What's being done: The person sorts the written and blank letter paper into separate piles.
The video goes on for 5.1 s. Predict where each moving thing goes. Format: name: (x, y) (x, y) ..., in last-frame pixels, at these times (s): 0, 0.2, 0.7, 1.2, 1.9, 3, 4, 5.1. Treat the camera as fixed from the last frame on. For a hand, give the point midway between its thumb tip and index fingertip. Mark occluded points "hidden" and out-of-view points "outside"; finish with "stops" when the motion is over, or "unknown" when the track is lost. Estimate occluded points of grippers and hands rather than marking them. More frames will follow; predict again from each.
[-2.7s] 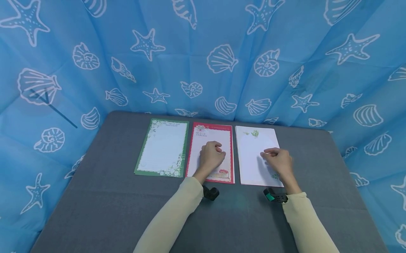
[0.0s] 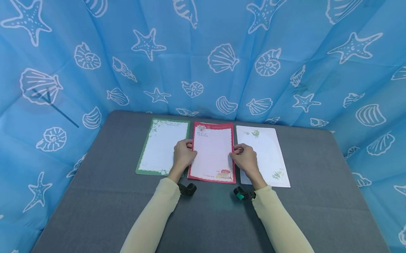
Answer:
red-bordered written letter paper: (212, 152) (212, 151) (212, 148) (210, 146) (196, 145) (177, 144) (167, 145) (166, 146)
left hand: (198, 146) (198, 145) (198, 146) (195, 144) (181, 142) (161, 141) (152, 141) (147, 143)
right hand: (236, 151) (236, 150) (237, 150) (235, 148) (220, 146) (199, 146) (191, 148) (190, 146)

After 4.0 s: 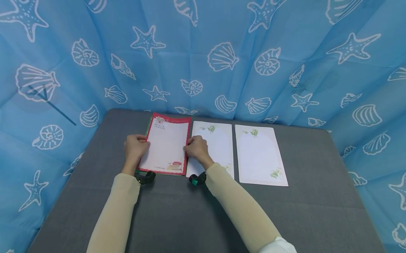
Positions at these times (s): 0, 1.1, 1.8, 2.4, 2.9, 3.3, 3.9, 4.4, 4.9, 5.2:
left hand: (151, 140) (146, 142) (164, 142) (183, 143) (194, 146) (198, 147) (199, 147) (199, 146) (197, 145) (197, 143)
right hand: (190, 147) (189, 145) (193, 143) (207, 144) (221, 145) (229, 146) (235, 150) stops

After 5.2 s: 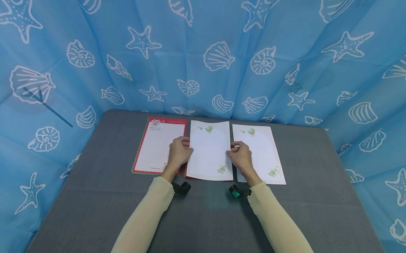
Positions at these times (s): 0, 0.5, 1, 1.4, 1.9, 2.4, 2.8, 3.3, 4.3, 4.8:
white floral blank letter paper: (209, 150) (210, 146) (216, 144) (223, 145) (231, 147) (238, 148) (244, 149) (250, 151) (258, 152) (258, 153)
left hand: (195, 143) (194, 142) (200, 141) (207, 141) (216, 143) (222, 144) (227, 145) (234, 147) (241, 148) (241, 150)
right hand: (233, 148) (234, 147) (241, 146) (248, 146) (255, 147) (262, 148) (268, 148) (275, 150) (283, 152) (282, 153)

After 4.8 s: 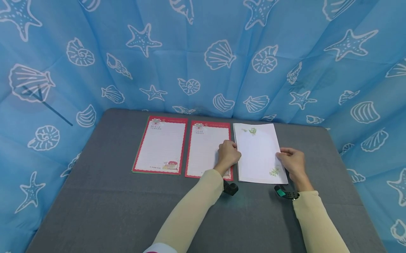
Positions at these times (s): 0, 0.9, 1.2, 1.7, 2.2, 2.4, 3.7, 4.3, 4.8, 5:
left hand: (241, 149) (241, 151) (240, 149) (237, 148) (229, 146) (224, 145) (198, 142) stops
right hand: (283, 152) (283, 154) (283, 154) (281, 150) (267, 149) (261, 149) (233, 148) stops

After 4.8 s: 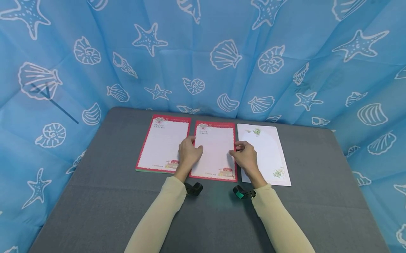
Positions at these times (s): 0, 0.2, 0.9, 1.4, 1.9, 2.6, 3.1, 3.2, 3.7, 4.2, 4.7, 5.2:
red-bordered written letter paper: (214, 150) (214, 151) (216, 150) (211, 146) (199, 143) (180, 140) (173, 140) (171, 140) (167, 141) stops
left hand: (202, 141) (201, 141) (201, 143) (195, 140) (184, 137) (164, 135) (157, 133) (156, 133) (152, 135) (149, 136) stops
right hand: (237, 148) (238, 148) (239, 148) (235, 147) (224, 144) (204, 141) (197, 141) (196, 141) (191, 143) stops

